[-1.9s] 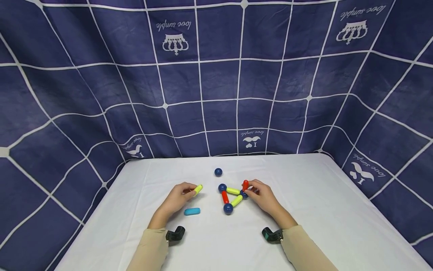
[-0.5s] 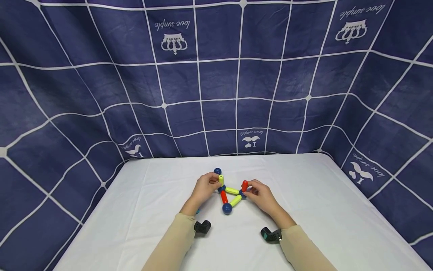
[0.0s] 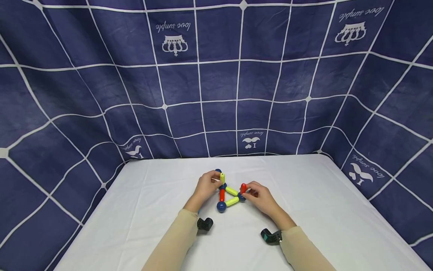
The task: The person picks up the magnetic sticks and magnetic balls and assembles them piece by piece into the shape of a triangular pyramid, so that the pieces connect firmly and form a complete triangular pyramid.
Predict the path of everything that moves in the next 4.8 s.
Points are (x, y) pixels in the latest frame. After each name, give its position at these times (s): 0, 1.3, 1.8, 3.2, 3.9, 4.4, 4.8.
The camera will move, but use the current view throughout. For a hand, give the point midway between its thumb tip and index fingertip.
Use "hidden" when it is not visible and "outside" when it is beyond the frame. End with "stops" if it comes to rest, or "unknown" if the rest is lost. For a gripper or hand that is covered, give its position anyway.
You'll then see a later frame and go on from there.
light blue magnetic stick: hidden (193, 211) (194, 202) (215, 194) (219, 194) (223, 193) (223, 193)
red magnetic stick: (243, 189) (239, 191) (239, 192) (240, 191) (239, 192) (236, 191) (234, 191)
left hand: (220, 181) (194, 214) (193, 208) (214, 197) (217, 199) stops

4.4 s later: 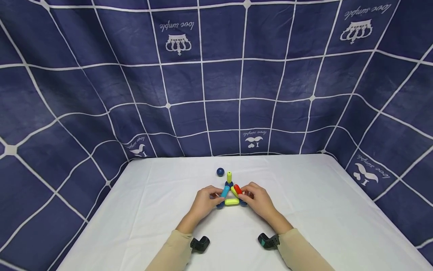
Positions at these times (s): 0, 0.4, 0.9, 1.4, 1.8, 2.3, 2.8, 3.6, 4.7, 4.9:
yellow-green magnetic stick: (229, 177) (229, 177) (229, 177) (229, 177) (229, 177) (229, 177) (229, 178) (229, 182) (222, 184) (219, 184)
light blue magnetic stick: (225, 192) (226, 192) (225, 192) (225, 192) (224, 192) (223, 191) (223, 191) (223, 191) (216, 192) (213, 192)
red magnetic stick: (238, 190) (237, 190) (236, 191) (236, 191) (236, 192) (236, 192) (236, 192) (236, 192) (228, 193) (225, 194)
triangle of magnetic sticks and balls: (231, 196) (231, 196) (231, 196) (231, 196) (231, 196) (231, 196) (231, 196) (231, 196) (223, 198) (220, 198)
left hand: (222, 198) (223, 198) (222, 198) (223, 198) (222, 198) (222, 198) (222, 198) (222, 198) (214, 200) (211, 201)
right hand: (236, 197) (236, 197) (236, 198) (236, 196) (234, 181) (229, 174) (228, 177) (228, 183) (227, 171) (224, 170)

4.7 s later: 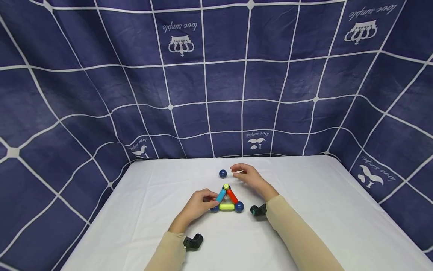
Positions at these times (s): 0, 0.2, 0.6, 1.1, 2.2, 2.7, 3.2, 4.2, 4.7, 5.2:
dark blue magnetic ball: (223, 174) (223, 174) (223, 174) (223, 173) (230, 170) (234, 174) (235, 183) (233, 186) stops
right hand: (230, 173) (227, 172) (222, 172) (221, 174) (227, 170) (232, 174) (233, 183) (232, 186) (236, 197) (237, 197)

